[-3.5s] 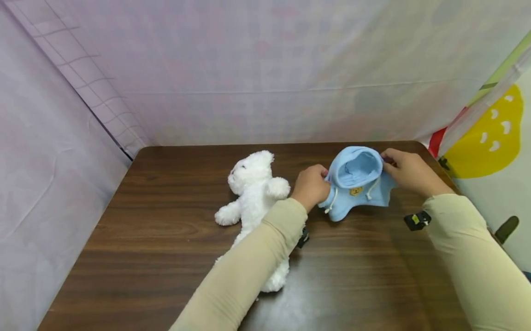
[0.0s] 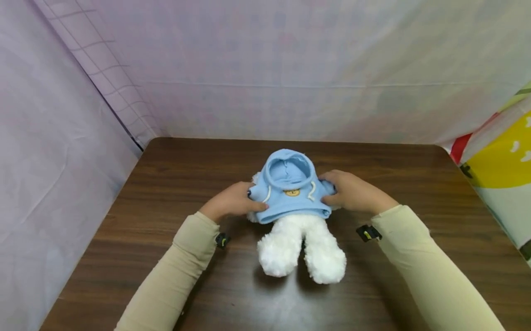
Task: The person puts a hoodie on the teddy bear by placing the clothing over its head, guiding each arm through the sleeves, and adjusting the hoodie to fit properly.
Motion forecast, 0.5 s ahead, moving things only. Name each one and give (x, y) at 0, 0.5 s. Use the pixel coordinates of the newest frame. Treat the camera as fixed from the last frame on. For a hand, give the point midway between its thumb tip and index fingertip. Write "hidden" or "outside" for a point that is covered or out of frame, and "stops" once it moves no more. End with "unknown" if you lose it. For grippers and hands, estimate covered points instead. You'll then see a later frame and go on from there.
white plush teddy bear: (298, 225) (304, 243)
small light blue hoodie: (291, 189) (301, 200)
left hand: (272, 200) (281, 208)
right hand: (325, 189) (331, 200)

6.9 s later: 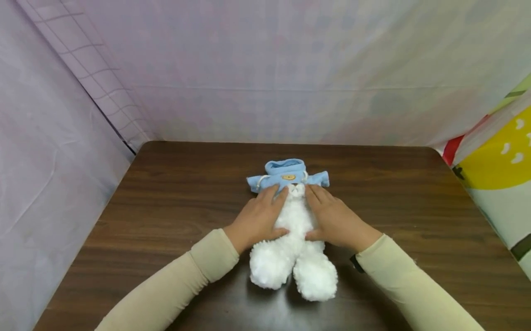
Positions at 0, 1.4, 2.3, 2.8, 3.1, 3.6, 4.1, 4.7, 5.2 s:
white plush teddy bear: (295, 233) (292, 235) (292, 232) (292, 230) (293, 230) (294, 229) (300, 229) (300, 231) (306, 224)
small light blue hoodie: (287, 175) (287, 183) (292, 193) (291, 197) (293, 201) (294, 202) (292, 193) (289, 189) (291, 167)
left hand: (295, 207) (294, 212) (291, 219) (290, 220) (291, 219) (292, 217) (297, 209) (302, 218) (302, 205)
right hand: (311, 210) (309, 217) (310, 218) (312, 223) (316, 220) (314, 221) (321, 207) (320, 211) (328, 193)

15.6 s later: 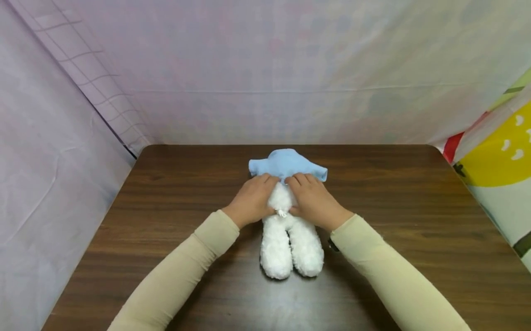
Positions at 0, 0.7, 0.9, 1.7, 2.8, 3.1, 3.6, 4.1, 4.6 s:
right hand: (294, 194) (306, 187) (307, 187) (308, 197) (298, 189) (300, 193) (302, 196) (301, 187) (307, 194)

